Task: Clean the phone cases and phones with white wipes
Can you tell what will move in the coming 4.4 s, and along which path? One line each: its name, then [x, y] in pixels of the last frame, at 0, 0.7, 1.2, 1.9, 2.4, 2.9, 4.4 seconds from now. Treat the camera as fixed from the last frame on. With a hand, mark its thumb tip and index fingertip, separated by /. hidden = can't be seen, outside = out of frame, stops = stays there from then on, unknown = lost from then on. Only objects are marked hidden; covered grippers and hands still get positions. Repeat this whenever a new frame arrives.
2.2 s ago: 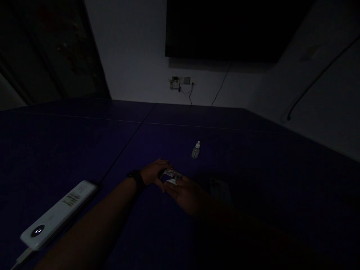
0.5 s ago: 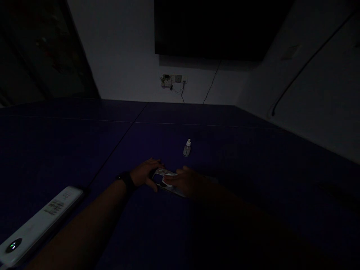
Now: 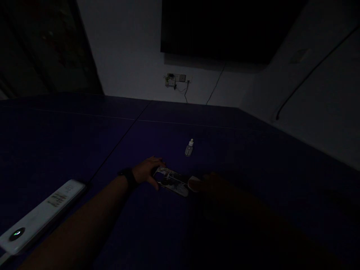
patterned phone case: [172, 181] [170, 182] [170, 179] [168, 180] [164, 180] stops
blue-gray smartphone: [214, 194] [214, 194] [214, 194] [214, 194] [217, 200] [217, 195] [223, 199]
white wipe: [193, 183] [164, 171] [224, 171] [229, 169] stops
left hand: [160, 193]/[166, 170] [159, 192]/[166, 168] [159, 182]/[166, 161] [170, 172]/[167, 160] [222, 191]/[196, 182] [229, 191]/[210, 180] [213, 187]/[215, 183]
right hand: [200, 191]/[190, 187] [170, 178]/[159, 174] [230, 177]/[215, 169] [232, 174]/[220, 166] stops

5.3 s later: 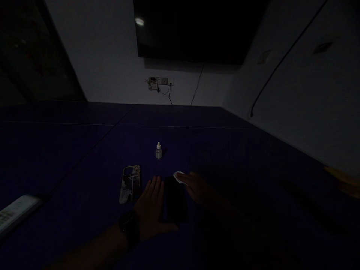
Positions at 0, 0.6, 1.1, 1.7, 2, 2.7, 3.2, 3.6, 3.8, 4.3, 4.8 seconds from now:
white wipe: [179, 177] [180, 182] [180, 179] [179, 182] [177, 182] [178, 181] [180, 182] [180, 181] [178, 183] [181, 182] [181, 184]
right hand: [186, 186]/[173, 178] [191, 191]/[175, 182] [190, 191]/[177, 184] [190, 190]/[179, 187] [189, 189]/[179, 189] [190, 191]/[177, 186] [189, 189]/[179, 188] [190, 190]/[178, 186] [190, 192]/[175, 184] stops

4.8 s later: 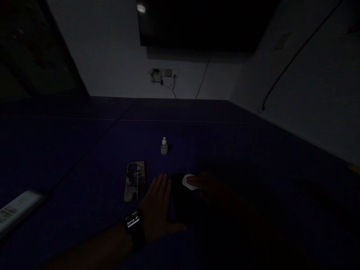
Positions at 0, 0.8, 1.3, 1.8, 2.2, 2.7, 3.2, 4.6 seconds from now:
white wipe: [189, 181] [188, 180] [189, 182] [188, 183] [190, 182] [186, 179] [189, 181] [176, 179]
right hand: [201, 191]/[184, 182] [200, 191]/[183, 184] [201, 193]/[184, 185] [200, 194]/[184, 187] [201, 193]/[185, 187] [200, 190]/[184, 183] [200, 190]/[184, 183] [186, 189]/[172, 185]

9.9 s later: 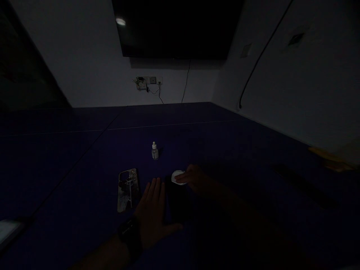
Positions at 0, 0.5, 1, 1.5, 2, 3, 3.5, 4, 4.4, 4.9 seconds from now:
white wipe: [178, 177] [176, 178] [189, 180] [182, 190] [185, 188] [183, 188] [182, 189] [183, 189] [181, 187] [183, 193]
right hand: [185, 182]/[173, 183] [183, 182]/[170, 182] [198, 184]/[185, 185] [195, 196]/[180, 199] [195, 193]/[181, 195] [197, 200]/[179, 192] [197, 201]/[182, 195] [197, 201]/[183, 196] [185, 189]/[184, 192] [180, 193]/[182, 189]

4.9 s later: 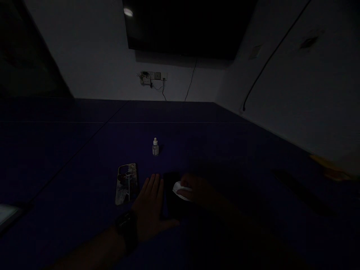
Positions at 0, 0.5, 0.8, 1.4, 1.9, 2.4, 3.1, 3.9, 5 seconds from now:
right hand: [179, 191]/[181, 186] [178, 192]/[181, 190] [180, 191]/[179, 189] [177, 194]/[174, 193] [179, 193]/[176, 191] stops

